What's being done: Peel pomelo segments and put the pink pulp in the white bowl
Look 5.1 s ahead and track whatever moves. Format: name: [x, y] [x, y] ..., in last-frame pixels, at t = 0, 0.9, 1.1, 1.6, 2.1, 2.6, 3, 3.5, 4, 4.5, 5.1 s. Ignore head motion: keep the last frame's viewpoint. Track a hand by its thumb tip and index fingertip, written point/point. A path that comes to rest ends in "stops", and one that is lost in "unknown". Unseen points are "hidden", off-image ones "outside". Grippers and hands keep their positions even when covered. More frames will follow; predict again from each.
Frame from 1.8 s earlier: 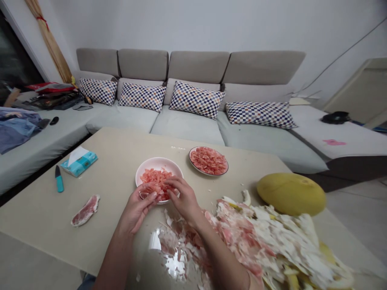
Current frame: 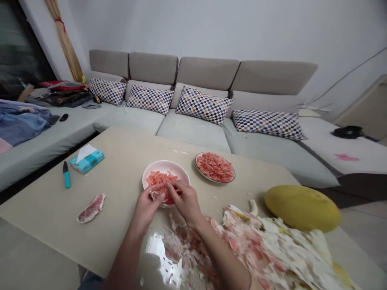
left hand: [167, 192]/[165, 186] [160, 188]/[155, 183] [161, 189]/[156, 184] [160, 189]/[154, 183] [161, 190]/[156, 184] [162, 192]/[159, 186] [161, 190]/[156, 185] [162, 190]/[159, 184] [164, 189]/[164, 193] [160, 187]/[161, 189] [162, 187]/[160, 189]
right hand: [168, 185]/[164, 188] [171, 184]/[167, 180] [167, 189]/[161, 185] [171, 191]/[169, 193] [172, 185]/[170, 184] [168, 184]/[167, 186] [171, 180]/[170, 182] [178, 176]/[175, 177] [163, 184]/[158, 181] [162, 192]/[162, 195] [172, 189]/[169, 193]

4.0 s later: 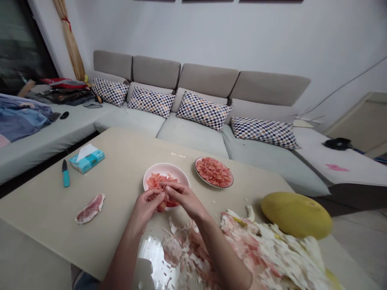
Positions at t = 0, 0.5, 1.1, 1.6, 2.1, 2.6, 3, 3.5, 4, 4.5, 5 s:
partly peeled pink pomelo segment: [160, 199] [159, 200] [156, 199] [162, 198] [157, 197] [156, 197] [149, 193] [157, 193] [164, 194] [161, 195] [158, 193]
left hand: [166, 191]/[166, 195] [162, 189]/[163, 192] [164, 189]/[162, 191] [169, 195]/[170, 194] [166, 192]/[167, 191] [162, 188]/[154, 178] [146, 181]/[151, 183] [160, 192]/[158, 186] [166, 196]/[164, 189] [161, 194]/[158, 189] [166, 197]/[159, 184]
right hand: [166, 186]/[160, 183] [165, 194]/[164, 198] [174, 192]/[171, 196] [173, 194]/[170, 196] [188, 194]/[187, 201] [210, 237]/[206, 245] [200, 227]/[193, 223] [184, 206]/[181, 197] [179, 197]/[173, 198] [185, 201]/[179, 204] [194, 237]/[195, 245]

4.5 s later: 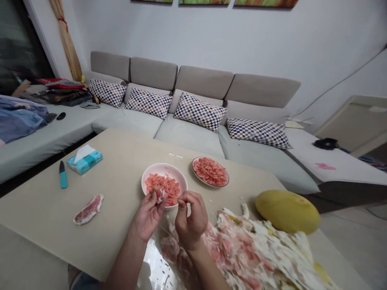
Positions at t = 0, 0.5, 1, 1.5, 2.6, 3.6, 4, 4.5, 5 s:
partly peeled pink pomelo segment: [159, 195] [155, 193] [155, 193] [158, 193] [152, 189] [148, 189] [155, 192] stops
left hand: [159, 194]/[156, 189] [163, 196]/[157, 184] [167, 198]/[160, 190] [165, 196]/[161, 189] [158, 189]/[151, 184] [154, 187]/[149, 181] [163, 192]/[159, 187] [161, 188]/[159, 188] [160, 187]/[159, 188]
right hand: [182, 200]/[177, 203] [192, 235]/[192, 243] [179, 207]/[178, 194] [163, 190]/[162, 189] [162, 187]/[161, 182] [171, 189]/[170, 180] [163, 193]/[156, 180] [161, 190]/[161, 182] [165, 187]/[166, 188]

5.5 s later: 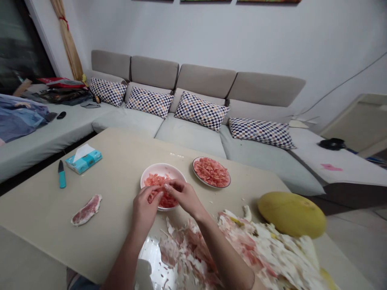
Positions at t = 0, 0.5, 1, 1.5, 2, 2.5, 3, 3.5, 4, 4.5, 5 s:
partly peeled pink pomelo segment: [158, 193] [155, 194] [156, 196] [154, 197] [153, 198] [156, 196] [155, 199] [155, 200] [158, 195] [158, 199] [153, 199]
right hand: [165, 185]/[162, 186] [169, 182]/[166, 185] [161, 191]/[160, 187] [165, 189]/[162, 187] [169, 187]/[166, 185] [163, 191]/[162, 187] [165, 191]/[164, 189] [169, 190]/[165, 188] [169, 192]/[169, 186] [168, 196]/[166, 190] [169, 193]/[170, 189]

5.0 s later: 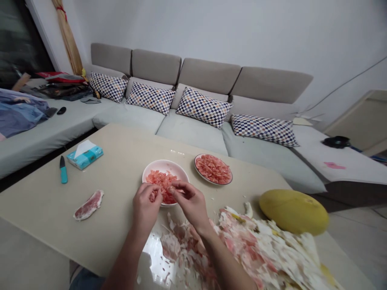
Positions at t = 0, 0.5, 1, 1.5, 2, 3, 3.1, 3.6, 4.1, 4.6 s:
left hand: [159, 191]/[163, 190] [163, 189]/[165, 184] [167, 191]/[166, 190] [164, 187]/[162, 187] [163, 185]/[162, 181] [164, 187]/[164, 187] [165, 187]/[164, 187] [166, 189]/[165, 189] [163, 192]/[164, 192] [166, 192]/[166, 196]
right hand: [172, 189]/[172, 185] [170, 190]/[171, 183] [168, 190]/[165, 189] [170, 188]/[167, 188] [174, 186]/[172, 184] [175, 187]/[172, 186] [174, 187]/[172, 186] [171, 188]/[168, 187] [168, 191]/[165, 187] [174, 187]/[172, 183]

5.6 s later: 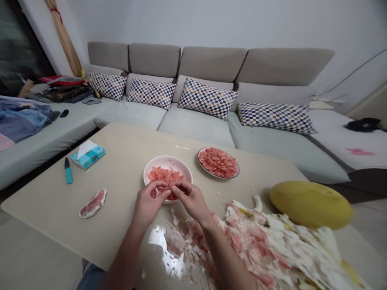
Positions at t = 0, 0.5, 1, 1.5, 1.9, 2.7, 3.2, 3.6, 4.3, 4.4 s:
partly peeled pink pomelo segment: [161, 190] [162, 191] [162, 191] [159, 198] [160, 195] [160, 198] [161, 197] [161, 199] [160, 195] [154, 194]
left hand: [169, 189]/[168, 185] [169, 186]/[167, 183] [167, 188]/[166, 185] [164, 184]/[163, 178] [168, 186]/[166, 185] [169, 187]/[168, 187] [169, 188]/[167, 190] [169, 188]/[169, 191] [166, 191]/[165, 191] [164, 189]/[163, 189]

